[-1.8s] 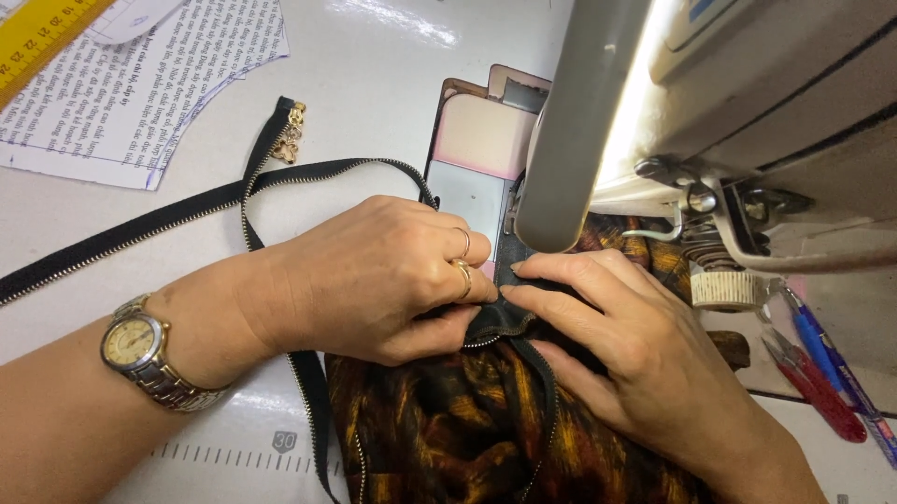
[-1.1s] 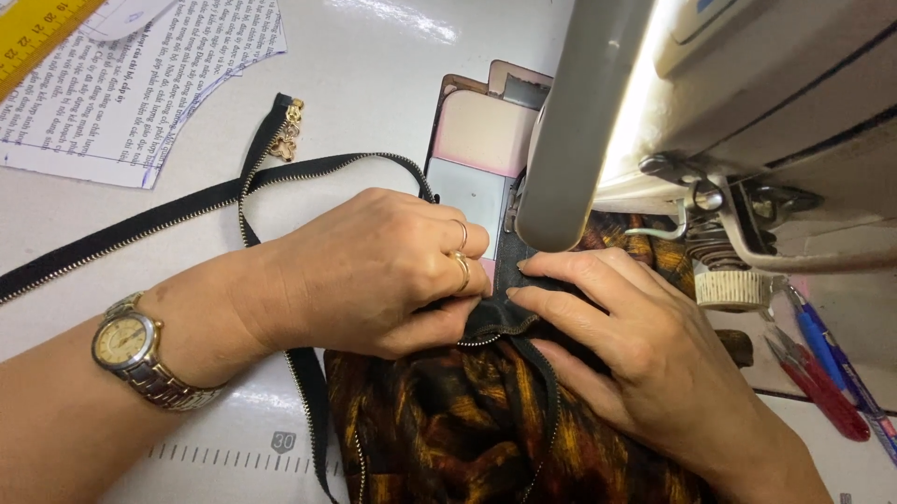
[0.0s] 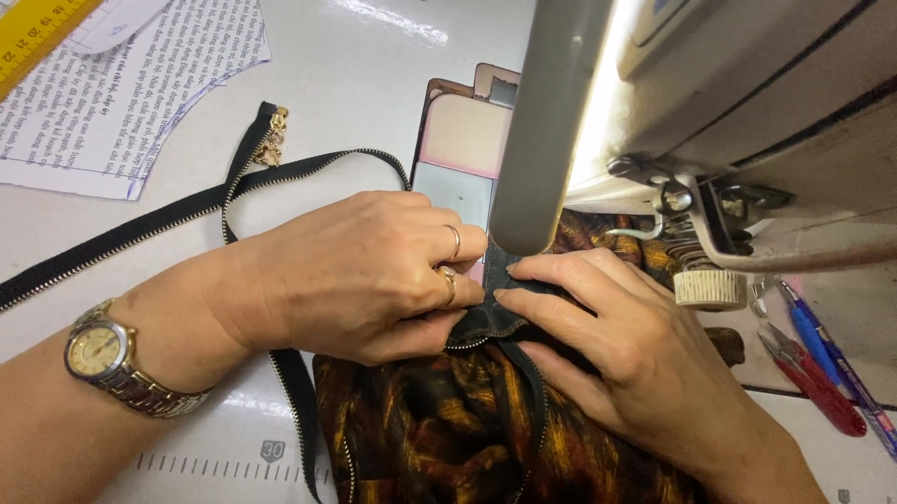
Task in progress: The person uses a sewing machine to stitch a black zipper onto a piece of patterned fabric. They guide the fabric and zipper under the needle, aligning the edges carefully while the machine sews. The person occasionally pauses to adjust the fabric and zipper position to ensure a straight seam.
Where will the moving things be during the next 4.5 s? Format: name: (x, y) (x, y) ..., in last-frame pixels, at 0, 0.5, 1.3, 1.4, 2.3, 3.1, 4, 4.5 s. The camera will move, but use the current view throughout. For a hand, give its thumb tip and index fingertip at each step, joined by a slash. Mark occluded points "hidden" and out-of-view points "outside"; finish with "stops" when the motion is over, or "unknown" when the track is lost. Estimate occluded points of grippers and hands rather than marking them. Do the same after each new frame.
black zipper with metal teeth: (467, 337) (452, 332) (457, 350) (458, 351) (465, 349) (465, 351) (474, 360) (473, 360)
left hand: (465, 315)/(420, 307) (452, 267)/(457, 292) (480, 285)/(478, 297) (480, 289)/(476, 300) (484, 291)/(478, 306) (478, 295)/(480, 312) (476, 318)/(499, 288) (472, 315)/(503, 285)
right hand: (518, 341)/(504, 296) (523, 341)/(505, 301) (528, 345)/(512, 306) (527, 346)/(512, 305) (528, 342)/(516, 296) (528, 346)/(509, 301) (530, 353)/(504, 309) (528, 349)/(518, 269)

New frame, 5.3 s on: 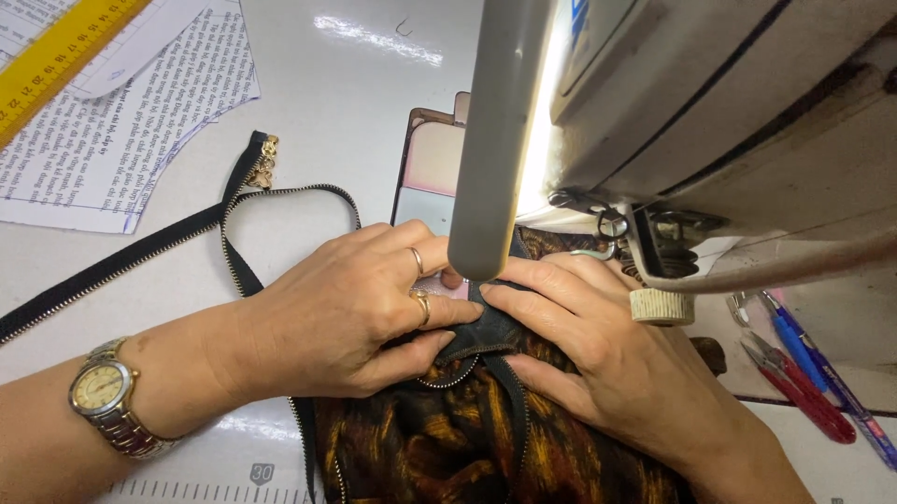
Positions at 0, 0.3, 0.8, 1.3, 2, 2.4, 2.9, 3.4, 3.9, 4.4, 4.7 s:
brown and orange patterned fabric: (465, 423) (465, 423) (520, 418) (522, 434) (462, 439) (463, 430) (463, 431) (461, 427) (466, 426) stops
white card strip: hidden hidden hidden (737, 254) (502, 338) (501, 332) (504, 325) (504, 323) (505, 319) (508, 321) (511, 325)
left hand: (445, 333)/(478, 308) (445, 339)/(484, 307) (447, 345)/(483, 316) (448, 352)/(482, 322) (442, 344)/(473, 317) stops
right hand: (505, 366)/(487, 293) (506, 364)/(480, 293) (736, 274)/(720, 242) (733, 305)/(702, 261) (533, 338)/(494, 319) (532, 335)/(491, 307) (521, 326)/(491, 297) (512, 308)/(489, 281) (507, 305)/(485, 283) (510, 307)/(486, 283) (516, 302)/(490, 284)

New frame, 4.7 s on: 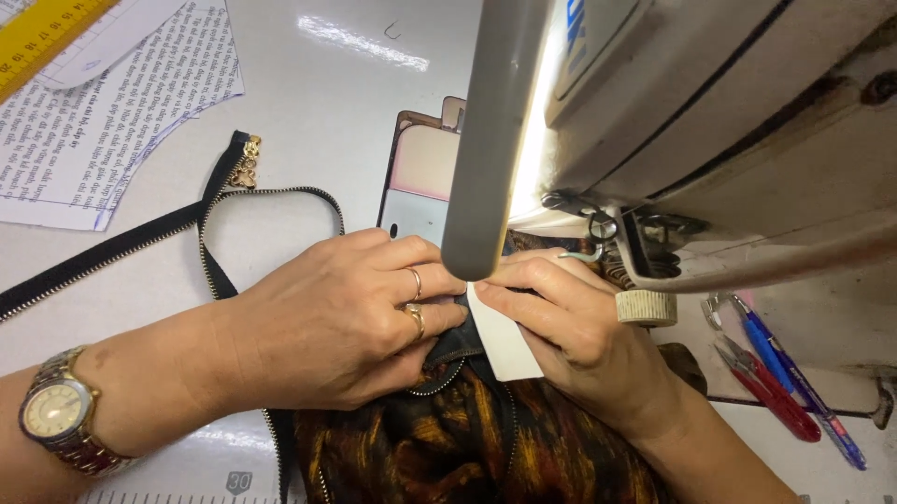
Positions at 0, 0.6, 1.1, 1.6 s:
black zipper with metal teeth: (443, 384) (445, 379) (444, 378) (442, 365)
left hand: (433, 344)/(458, 314) (432, 334)/(460, 310) (430, 335)/(458, 310) (425, 327)/(456, 303)

